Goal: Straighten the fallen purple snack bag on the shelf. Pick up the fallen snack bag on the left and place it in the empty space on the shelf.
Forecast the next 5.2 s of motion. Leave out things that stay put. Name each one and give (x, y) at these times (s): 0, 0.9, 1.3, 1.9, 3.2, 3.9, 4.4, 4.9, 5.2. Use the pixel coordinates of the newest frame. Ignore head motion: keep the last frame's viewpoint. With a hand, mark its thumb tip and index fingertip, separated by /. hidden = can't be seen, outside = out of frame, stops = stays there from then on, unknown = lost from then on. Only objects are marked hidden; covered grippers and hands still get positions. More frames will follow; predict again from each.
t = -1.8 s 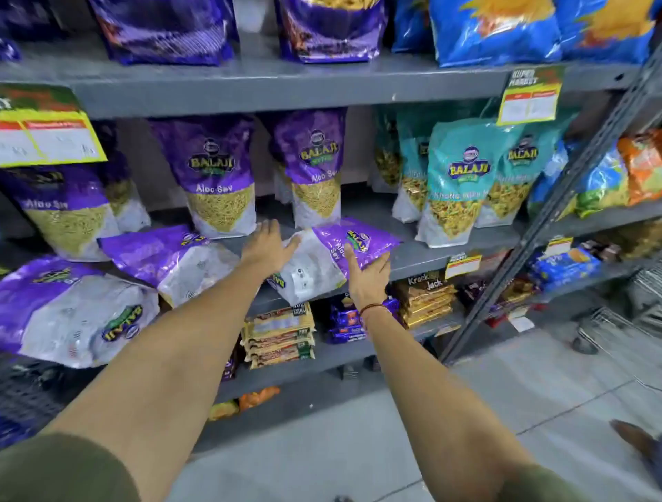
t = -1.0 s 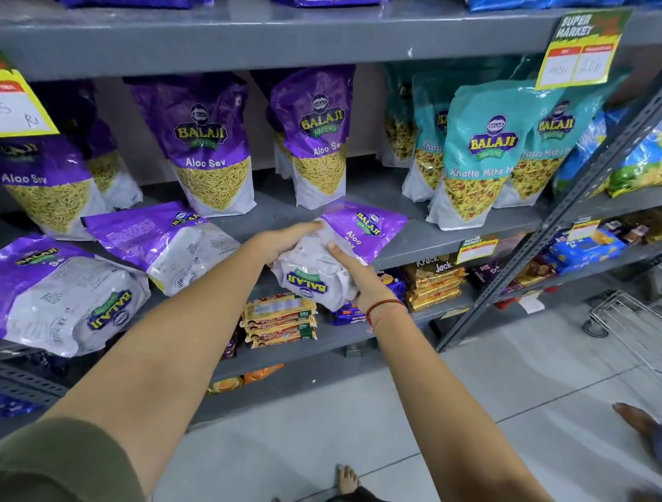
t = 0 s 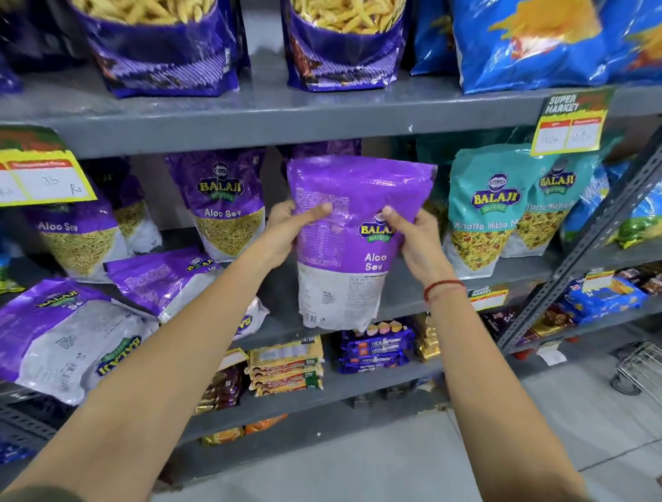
purple Balaji Aloo Sev snack bag: (350, 238) (340, 223) (336, 230) (328, 220) (347, 220) stops
purple Balaji Aloo Sev snack bag: (178, 285) (178, 285) (178, 285) (178, 285) (194, 300) (192, 315) (187, 259) (181, 245) (176, 247)
left hand: (329, 210)/(326, 208) (330, 288)/(315, 269) (353, 287)/(328, 263) (317, 276)/(303, 256) (184, 289)/(156, 296) (209, 324)/(208, 320) (162, 250)/(177, 261) (124, 226)/(136, 231) (189, 299)/(168, 292)
right hand: (382, 211)/(383, 204) (355, 232)/(360, 225) (326, 256)/(347, 248) (342, 264)/(352, 240) (249, 294)/(262, 291) (215, 275)/(209, 305) (206, 264)/(207, 250) (232, 215)/(234, 205) (215, 235)/(211, 229)

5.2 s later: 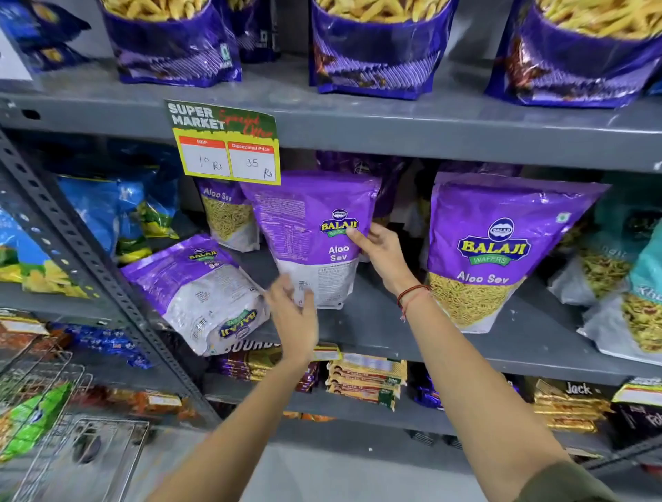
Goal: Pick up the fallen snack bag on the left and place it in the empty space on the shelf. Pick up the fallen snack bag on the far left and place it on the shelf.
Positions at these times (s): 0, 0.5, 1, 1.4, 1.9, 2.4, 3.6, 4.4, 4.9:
purple Balaji Aloo Sev snack bag: (316, 238) (336, 235) (339, 231) stops
purple Balaji Aloo Sev snack bag: (202, 293) (202, 293) (202, 293) (202, 293) (202, 293) (207, 289) (214, 242) (213, 236) (219, 236)
left hand: (309, 288)/(292, 275) (346, 284)/(333, 267) (312, 278)/(304, 251) (318, 281)/(305, 256) (278, 260)/(256, 242) (206, 289)/(188, 315) (155, 225)/(172, 226) (229, 304)/(207, 286) (231, 294)/(207, 270)
right hand: (348, 233)/(345, 226) (316, 245)/(326, 256) (345, 282)/(361, 259) (348, 279)/(361, 257) (355, 288)/(365, 305) (237, 280)/(256, 284) (218, 214)/(224, 213) (220, 223)/(228, 229) (194, 253)/(212, 252)

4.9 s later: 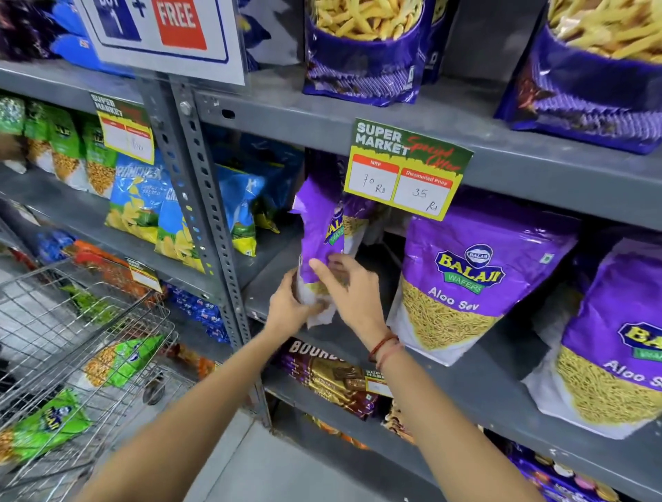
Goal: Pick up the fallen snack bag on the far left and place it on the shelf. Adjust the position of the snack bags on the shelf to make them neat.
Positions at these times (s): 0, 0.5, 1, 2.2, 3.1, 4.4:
purple Balaji Aloo Sev snack bag: (323, 243) (317, 231) (319, 233) (310, 239) stops
left hand: (328, 305)/(308, 275) (297, 292)/(284, 261) (296, 287)/(286, 257) (268, 182)/(273, 189) (281, 273)/(278, 270) (515, 402)/(505, 373)
right hand: (314, 261)/(324, 262) (323, 286)/(346, 257) (322, 287)/(336, 269) (364, 215)/(361, 206) (327, 298)/(339, 287) (588, 385)/(615, 394)

